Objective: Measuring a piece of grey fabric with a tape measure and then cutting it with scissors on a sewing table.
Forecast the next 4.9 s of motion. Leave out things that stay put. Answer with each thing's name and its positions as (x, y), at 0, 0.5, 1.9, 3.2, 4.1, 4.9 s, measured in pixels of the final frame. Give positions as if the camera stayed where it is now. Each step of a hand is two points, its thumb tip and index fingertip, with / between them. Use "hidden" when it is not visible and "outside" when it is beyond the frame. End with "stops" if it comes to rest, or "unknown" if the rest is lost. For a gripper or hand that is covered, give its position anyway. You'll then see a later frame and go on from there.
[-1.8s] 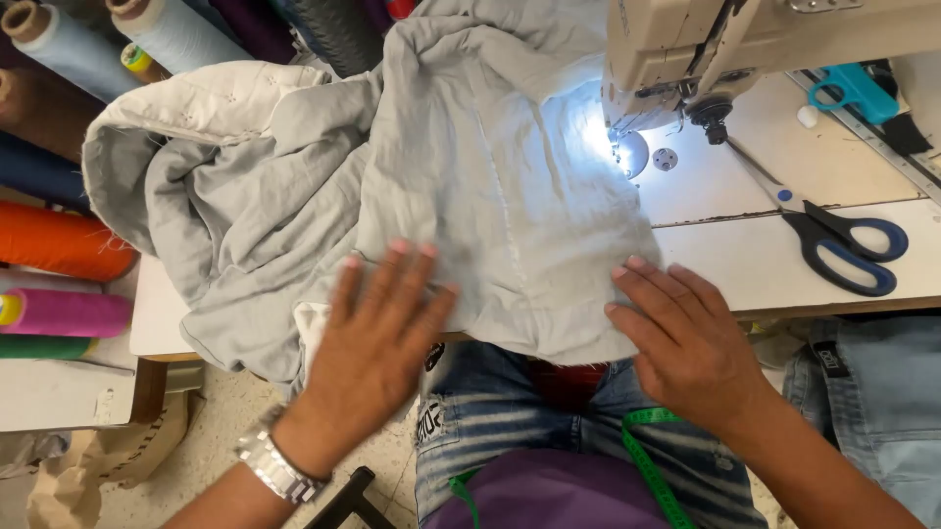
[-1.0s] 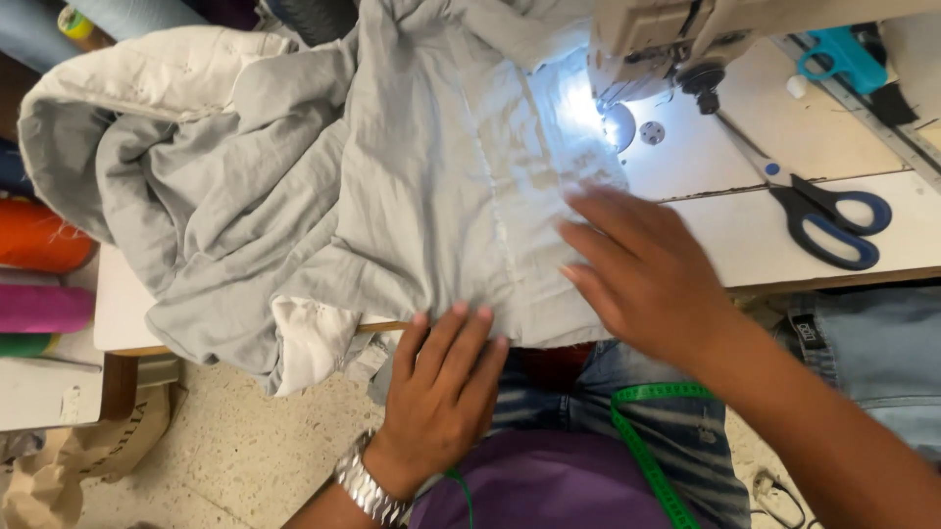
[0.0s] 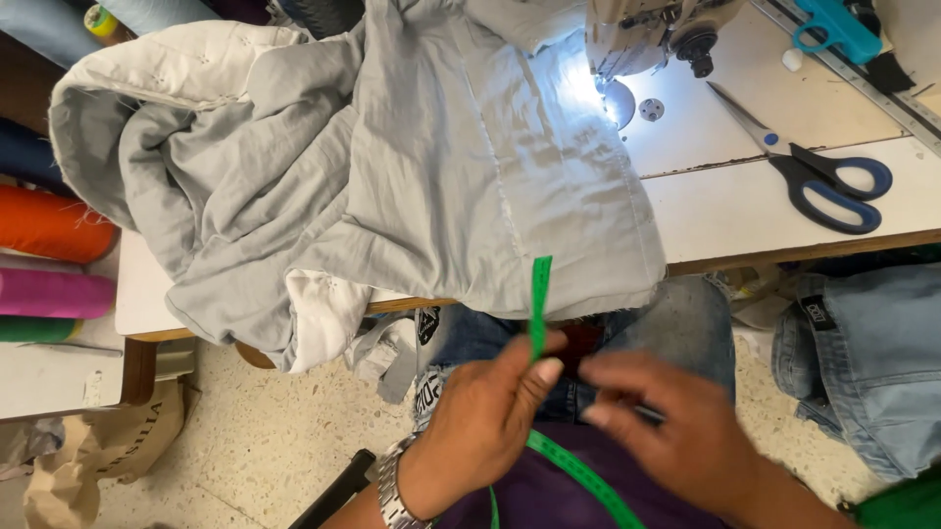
green tape measure: (541, 433) (479, 382) (528, 357) (507, 355) (506, 379) (503, 381)
left hand: (553, 370)/(562, 337) (500, 297)/(484, 300) (520, 305)/(535, 272) (520, 282)/(534, 269) (528, 325)/(537, 274) (530, 329)/(540, 263)
right hand: (591, 418)/(587, 375) (536, 282)/(536, 263) (540, 262)/(532, 255) (567, 266)/(559, 247) (565, 292)/(554, 284) (561, 268)/(550, 257)

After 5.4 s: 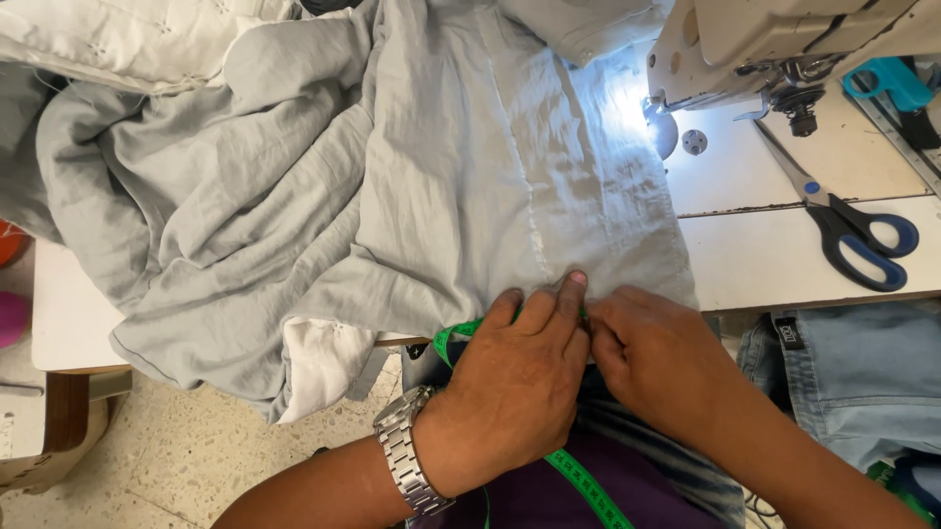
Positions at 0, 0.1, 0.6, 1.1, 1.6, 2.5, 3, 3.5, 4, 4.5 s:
green tape measure: (562, 461) (561, 459) (560, 455) (583, 437) (594, 423) (552, 333) (537, 313) (538, 316) (542, 312) (529, 310)
small white tailor's chalk: hidden hidden (622, 323) (650, 273) (647, 274) (642, 276) (636, 277) (635, 277) (569, 140) (546, 122)
left hand: (572, 382)/(583, 315) (572, 382)/(582, 321) (560, 374)/(588, 322) (559, 356)/(557, 322) (495, 339)/(525, 350) (510, 136)/(529, 131) (496, 142)/(519, 151) (509, 155)/(526, 147) (525, 152)/(518, 159) (513, 153)/(525, 152)
right hand: (600, 332)/(601, 339) (603, 334)/(593, 330) (641, 339)/(622, 322) (664, 284)/(652, 264) (661, 283)/(655, 267) (655, 287)/(648, 271) (647, 291)/(644, 270) (647, 294)/(643, 268) (582, 138)/(571, 136) (555, 120)/(553, 120)

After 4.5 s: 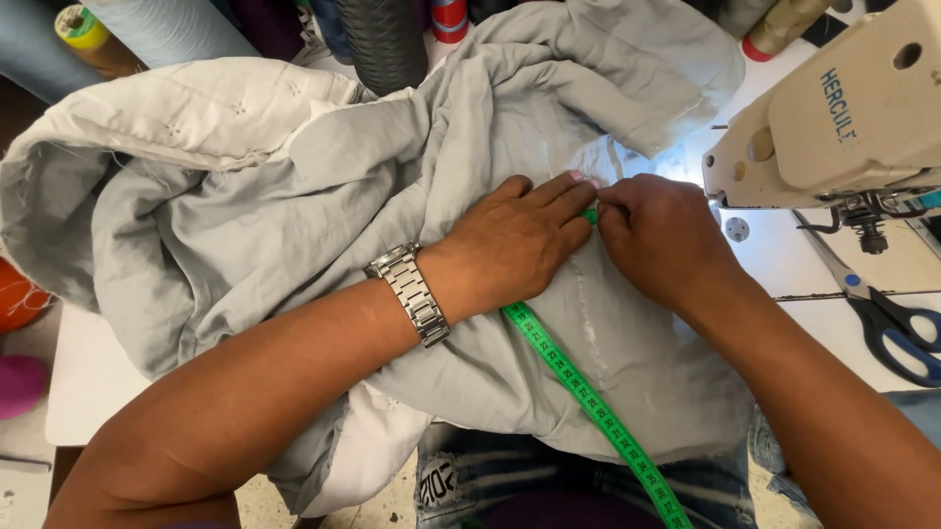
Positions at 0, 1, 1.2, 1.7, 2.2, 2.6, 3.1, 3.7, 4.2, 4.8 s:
grey fabric garment with white quilted side: (404, 223) (404, 223) (404, 223) (404, 223) (426, 207) (433, 225) (431, 263) (413, 268) (408, 267) (402, 267)
green tape measure: (585, 394) (584, 390) (583, 391) (599, 408) (592, 436) (576, 457) (577, 386) (565, 398) stops
small white tailor's chalk: (598, 203) hidden hidden (642, 236) hidden hidden hidden hidden hidden hidden
left hand: (572, 235)/(580, 231) (573, 236)/(588, 225) (573, 235)/(590, 222) (561, 232)/(572, 226) (537, 260)/(539, 265) (551, 303)/(542, 309) (535, 156)/(538, 172) (439, 204)/(438, 209) (538, 225)/(545, 222) (529, 235)/(565, 220)
right hand: (610, 203)/(604, 200) (602, 195)/(600, 203) (606, 214)/(603, 219) (661, 247)/(646, 229) (643, 311)/(629, 310) (672, 344)/(658, 338) (666, 367)/(647, 361) (657, 288)/(647, 281) stops

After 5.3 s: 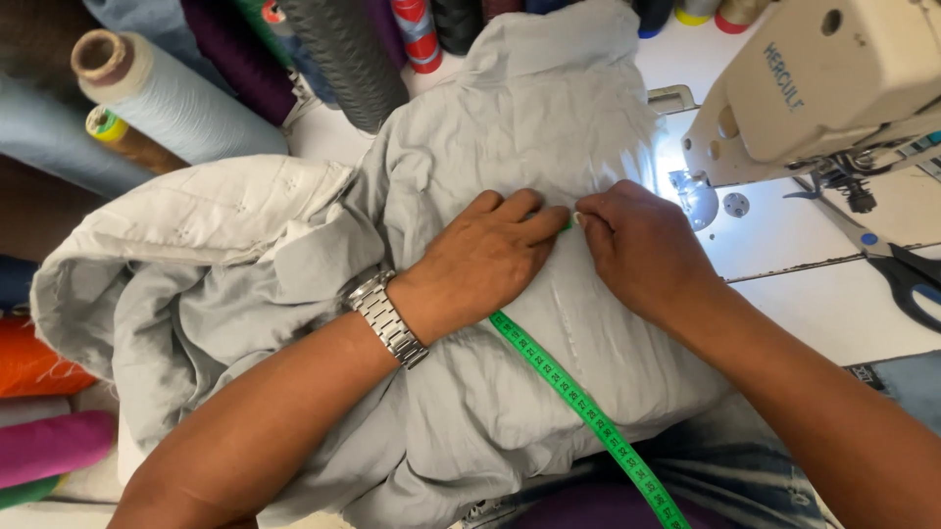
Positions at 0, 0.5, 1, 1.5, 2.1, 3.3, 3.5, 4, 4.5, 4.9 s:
grey fabric garment with white quilted side: (412, 287) (412, 287) (412, 287) (412, 287) (412, 287) (406, 268) (406, 267) (412, 297) (418, 292) (419, 301)
green tape measure: (573, 397) (574, 398) (570, 392) (573, 392) (572, 390) (562, 368) (560, 361) (554, 372) (555, 354) (558, 356)
left hand: (547, 243)/(548, 240) (542, 241)/(538, 243) (540, 241)/(537, 245) (541, 243)/(544, 242) (542, 240)/(551, 237) (514, 216)/(523, 208) (510, 206)/(512, 206) (521, 216)/(520, 223) (518, 167)/(533, 166) (527, 164)/(538, 167)
right hand: (589, 215)/(581, 211) (577, 206)/(572, 208) (574, 204)/(569, 201) (579, 206)/(578, 206) (572, 206)/(573, 211) (613, 243)/(597, 231) (616, 260)/(600, 245) (613, 285)/(587, 276) (600, 294)/(572, 282) (600, 294)/(574, 283)

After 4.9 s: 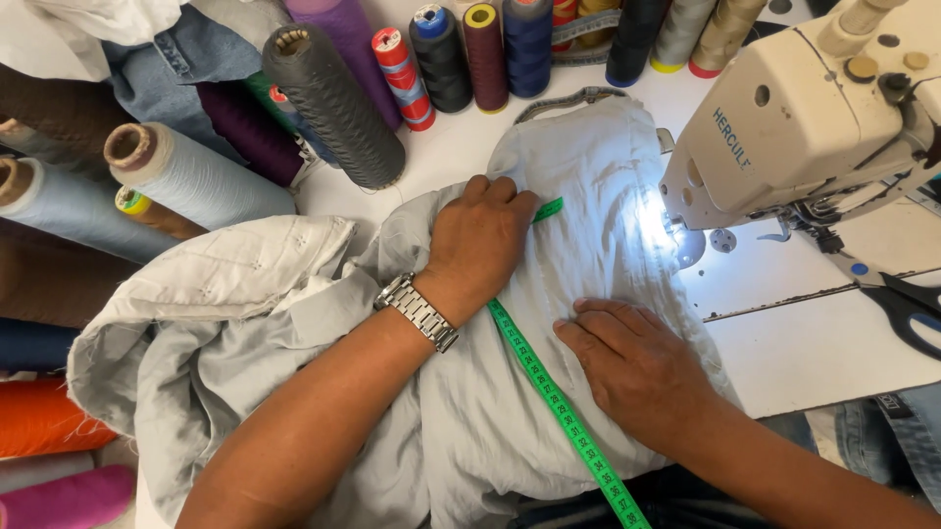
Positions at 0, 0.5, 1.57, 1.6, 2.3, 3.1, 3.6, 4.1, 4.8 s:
small white tailor's chalk: hidden hidden (566, 220) (564, 220) (548, 200) (538, 216) (558, 211) hidden hidden
left hand: (513, 212)/(524, 214) (515, 220)/(529, 217) (535, 232)/(527, 240) (535, 232)/(528, 240) (520, 221)/(524, 230) (509, 224)/(520, 230) (529, 239)/(533, 239) (527, 240)/(534, 239) (525, 240)/(539, 233)
right hand: (586, 336)/(559, 327) (587, 334)/(561, 327) (577, 235)/(570, 227) (575, 223)/(569, 216) (553, 205)/(542, 198) (549, 212)/(541, 211) (568, 208)/(561, 208) (555, 215)/(552, 216) (555, 203)/(552, 208)

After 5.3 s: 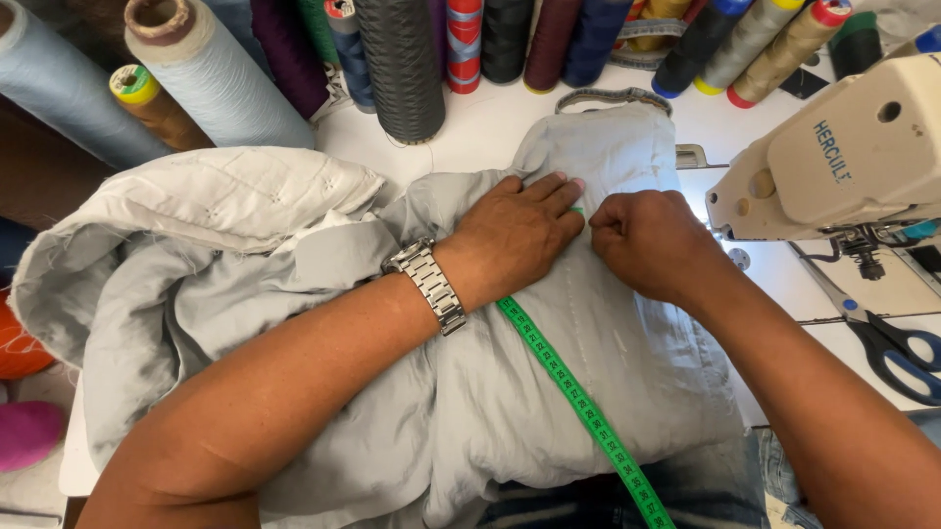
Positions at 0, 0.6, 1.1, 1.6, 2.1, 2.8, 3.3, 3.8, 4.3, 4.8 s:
green tape measure: (576, 397) (575, 396) (578, 396) (570, 387) (567, 376) (559, 384) (560, 377) stops
small white tailor's chalk: hidden hidden hidden (616, 195) (582, 236) (577, 274) (565, 269) (566, 270) (566, 267) (564, 252)
left hand: (566, 228)/(571, 225) (566, 229)/(571, 226) (564, 228)/(568, 228) (546, 206)/(553, 208) (536, 185)/(535, 190) (534, 204)/(525, 207) (567, 191)/(554, 188) (544, 194)/(539, 191) (545, 196)/(538, 193) (555, 191)/(556, 189)
right hand: (609, 224)/(598, 228) (607, 228)/(596, 239) (613, 228)/(599, 234) (639, 194)/(621, 194) (588, 239)/(585, 237) (589, 265)/(575, 268) (575, 263)/(568, 264) (574, 265)/(570, 268) (575, 263)/(571, 266) (572, 246)/(571, 255)

